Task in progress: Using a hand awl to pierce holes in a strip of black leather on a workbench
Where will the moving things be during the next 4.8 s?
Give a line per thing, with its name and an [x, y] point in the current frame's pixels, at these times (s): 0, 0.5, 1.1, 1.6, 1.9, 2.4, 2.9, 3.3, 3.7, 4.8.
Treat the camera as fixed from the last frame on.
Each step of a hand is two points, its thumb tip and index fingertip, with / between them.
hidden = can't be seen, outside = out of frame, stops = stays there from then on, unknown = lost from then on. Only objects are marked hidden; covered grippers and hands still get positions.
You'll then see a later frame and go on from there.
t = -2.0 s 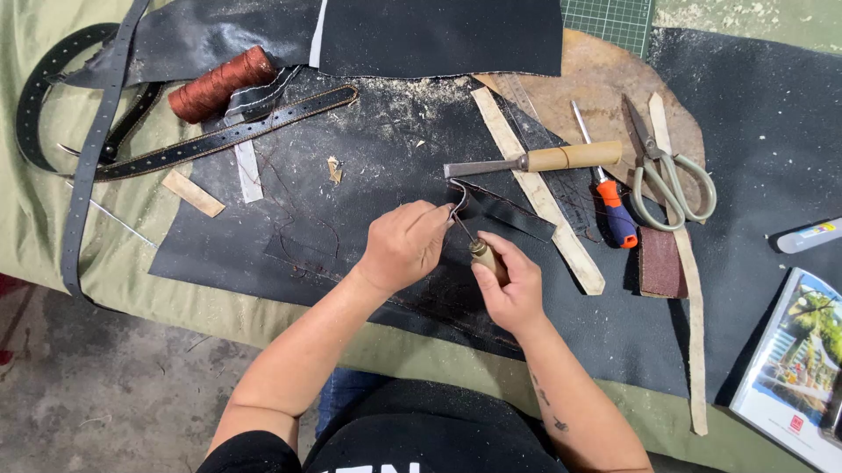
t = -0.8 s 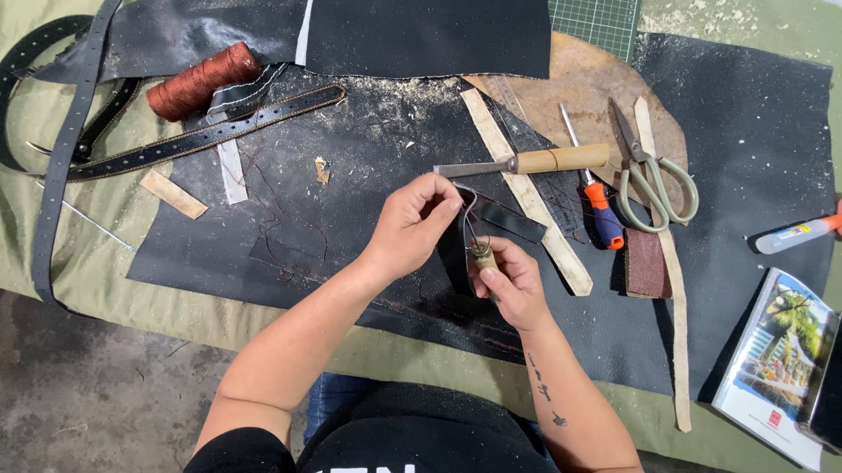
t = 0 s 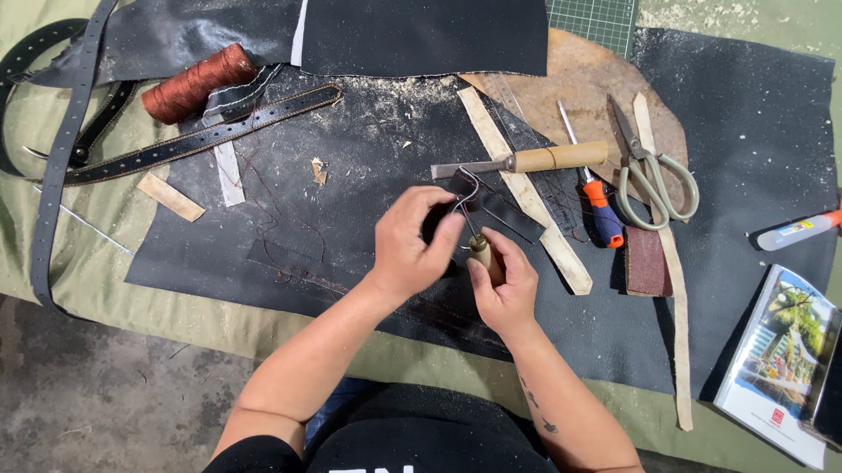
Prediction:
wooden-handled awl: [480, 248] [478, 248] [472, 260] [478, 259] [479, 260] [479, 271] [483, 256] [483, 257] [486, 255] [481, 262]
left hand: [454, 210]/[454, 198] [445, 203]/[455, 197] [447, 209]/[449, 207] [455, 216]/[456, 216] [452, 219]/[453, 222] [454, 219]/[453, 223] [452, 218]/[457, 214] [456, 213]/[457, 207] [469, 222]/[462, 202] [452, 218]/[458, 215]
right hand: [472, 259]/[487, 228] [469, 261]/[484, 230] [482, 271]/[464, 245] [473, 274]/[480, 243] [473, 271]/[487, 245] [491, 276]/[463, 256] [477, 269]/[492, 241] [472, 270]/[488, 241] [475, 269]/[493, 239] [473, 276]/[485, 245]

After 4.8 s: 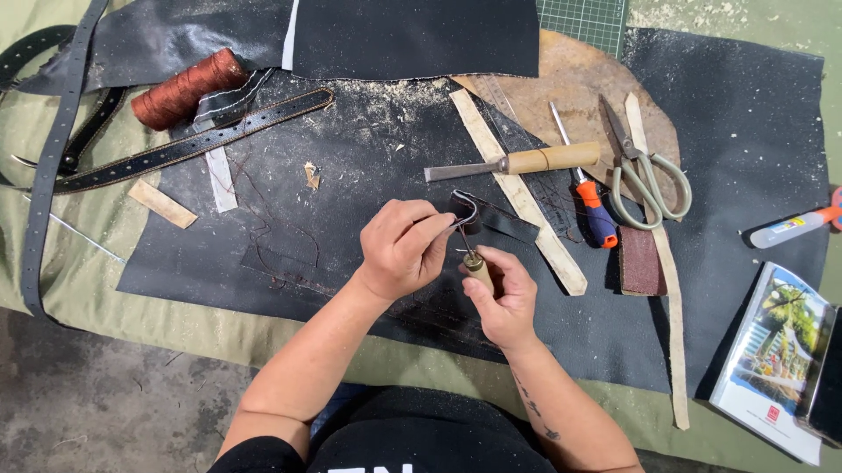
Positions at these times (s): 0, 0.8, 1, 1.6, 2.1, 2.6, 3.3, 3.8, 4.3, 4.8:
wooden-handled awl: [475, 265] [475, 269] [475, 268] [477, 264] [463, 245] [444, 242] [443, 256] [442, 256] [443, 255] [453, 247]
black leather strip: [467, 213] [466, 213] [465, 212] [466, 214] [440, 193] [434, 191] [438, 197] [437, 199] [438, 199] [434, 191]
left hand: [444, 222]/[451, 219] [448, 225]/[452, 225] [444, 225]/[450, 226] [445, 213]/[448, 218] [432, 192]/[436, 193] [427, 195]/[431, 195] [431, 199]/[436, 198] [432, 203]/[435, 201] [432, 201]/[436, 200] [430, 196]/[435, 198]
right hand: [467, 280]/[479, 248] [475, 285]/[472, 252] [475, 284]/[472, 252] [471, 278]/[484, 247] [468, 251]/[459, 231] [446, 258]/[445, 226] [445, 267]/[446, 236] [455, 264]/[447, 238] [446, 274]/[444, 243] [456, 251]/[452, 229]

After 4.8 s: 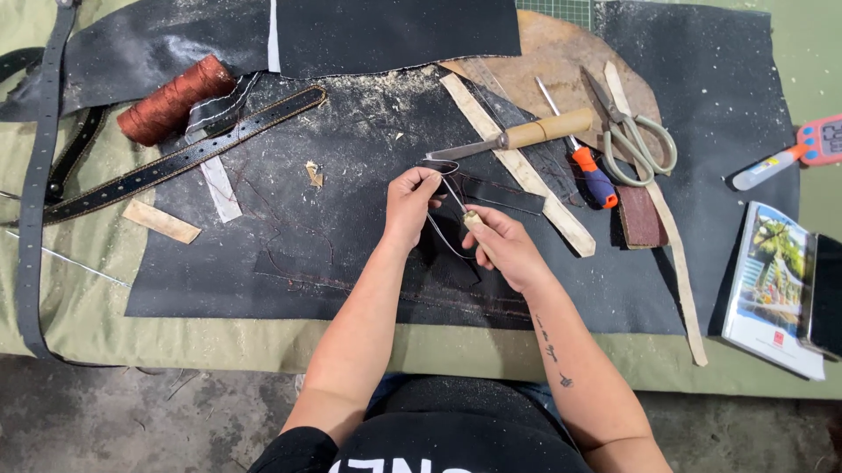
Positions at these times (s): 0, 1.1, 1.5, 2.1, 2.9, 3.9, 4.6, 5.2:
wooden-handled awl: [472, 221] [466, 206] [503, 203] [481, 252] stops
black leather strip: [442, 172] [434, 163] [433, 167] [451, 180] [456, 181] [458, 180] [461, 176] [462, 171]
thin dark brown thread: hidden hidden hidden [458, 197] [470, 184] stops
left hand: [438, 177]/[443, 179] [428, 171]/[433, 174] [422, 166]/[426, 162] [454, 186]/[457, 170] [455, 183]/[458, 170] [464, 183]/[463, 161] [462, 180]/[466, 165] [468, 182]/[474, 174]
right hand: [474, 226]/[465, 206] [467, 210]/[459, 205] [493, 214]/[499, 200] [473, 187]/[471, 167] [478, 188]/[478, 183] [476, 189]/[472, 185] stops

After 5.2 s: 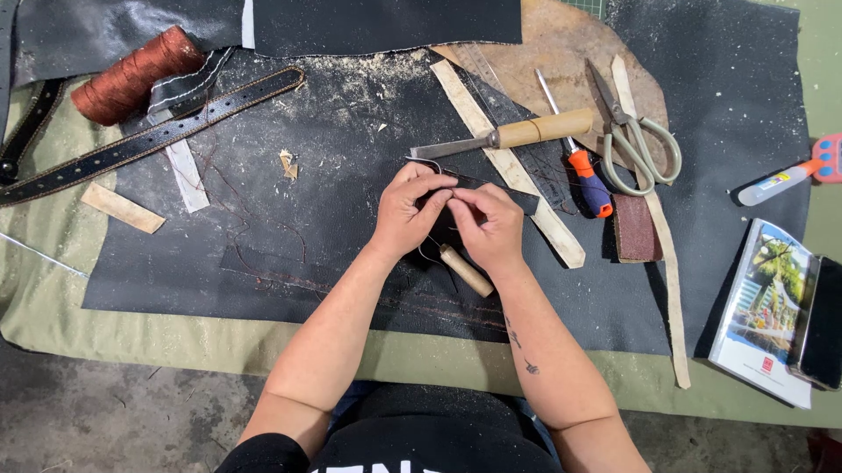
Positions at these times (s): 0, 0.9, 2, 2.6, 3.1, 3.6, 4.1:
left hand: [448, 189]/[456, 181] [441, 187]/[440, 194] [441, 184]/[442, 191] [446, 187]/[445, 187] stops

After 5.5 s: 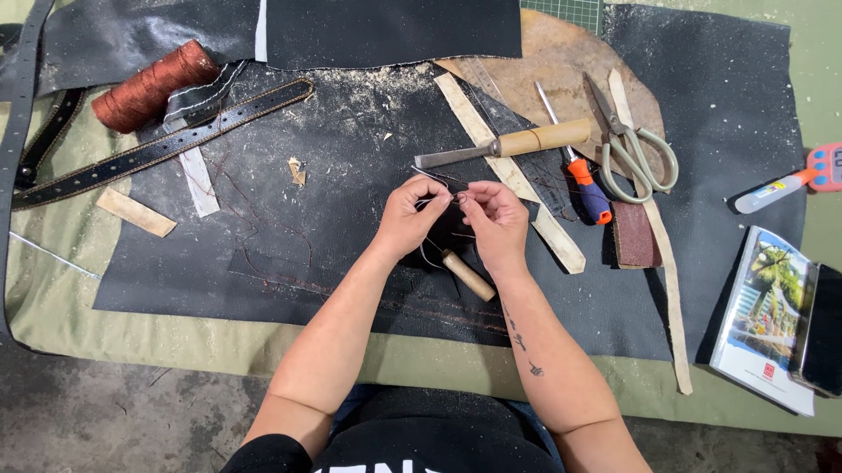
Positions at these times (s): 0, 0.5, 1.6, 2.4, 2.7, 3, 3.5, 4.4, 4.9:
black leather strip: [439, 185] [440, 183] [441, 184] [441, 184] [441, 184] [441, 184] [439, 183] [414, 168] [441, 188]
thin dark brown thread: [457, 197] [454, 197] [451, 196] [454, 197] [453, 197] [450, 198] [454, 194] [477, 224] [447, 202]
left hand: [447, 197]/[448, 199] [449, 199]/[446, 197] [446, 195]/[444, 201] [452, 202]/[449, 200] [451, 200]/[448, 203] [450, 199]/[449, 205] [447, 198]/[453, 191] [401, 165]/[406, 154] [441, 198]/[445, 186]
right hand: [462, 198]/[469, 186] [459, 206]/[466, 187] [458, 206]/[465, 187] [463, 203]/[476, 184] [459, 206]/[468, 189] [454, 208]/[451, 201] [462, 197]/[461, 196] [556, 296]/[556, 304] [442, 205]/[443, 189]

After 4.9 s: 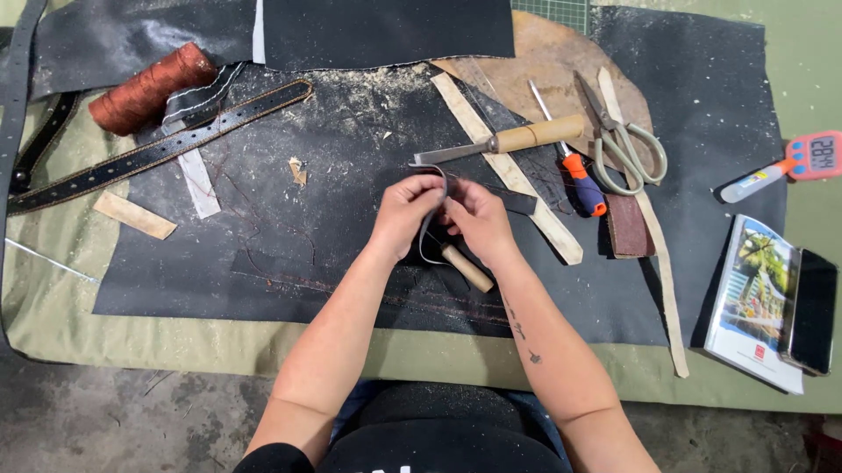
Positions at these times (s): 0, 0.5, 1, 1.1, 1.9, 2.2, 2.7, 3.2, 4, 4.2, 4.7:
wooden-handled awl: [459, 261] [459, 261] [459, 261] [459, 261] [459, 261] [459, 261] [459, 261] [459, 261] [425, 269] stops
thin dark brown thread: [449, 198] [444, 203] [452, 205] [452, 207] [458, 189] [397, 210] [331, 253] hidden hidden hidden hidden
left hand: [443, 194]/[446, 182] [427, 192]/[428, 194] [441, 210]/[452, 198] [439, 207]/[449, 202] [377, 168]/[381, 179] [285, 221]/[286, 218] [85, 279]/[90, 274] [184, 255]/[165, 235] [188, 248]/[167, 234] [190, 248]/[169, 234] [200, 251]/[175, 239]
right hand: [444, 201]/[444, 186] [459, 208]/[455, 218] [463, 203]/[451, 216] [462, 203]/[451, 217] [523, 182]/[512, 194] [556, 175]/[543, 185] [565, 218]/[549, 223] [448, 251]/[449, 257] [422, 276]/[431, 273] [416, 276]/[426, 267] [408, 281]/[421, 271]

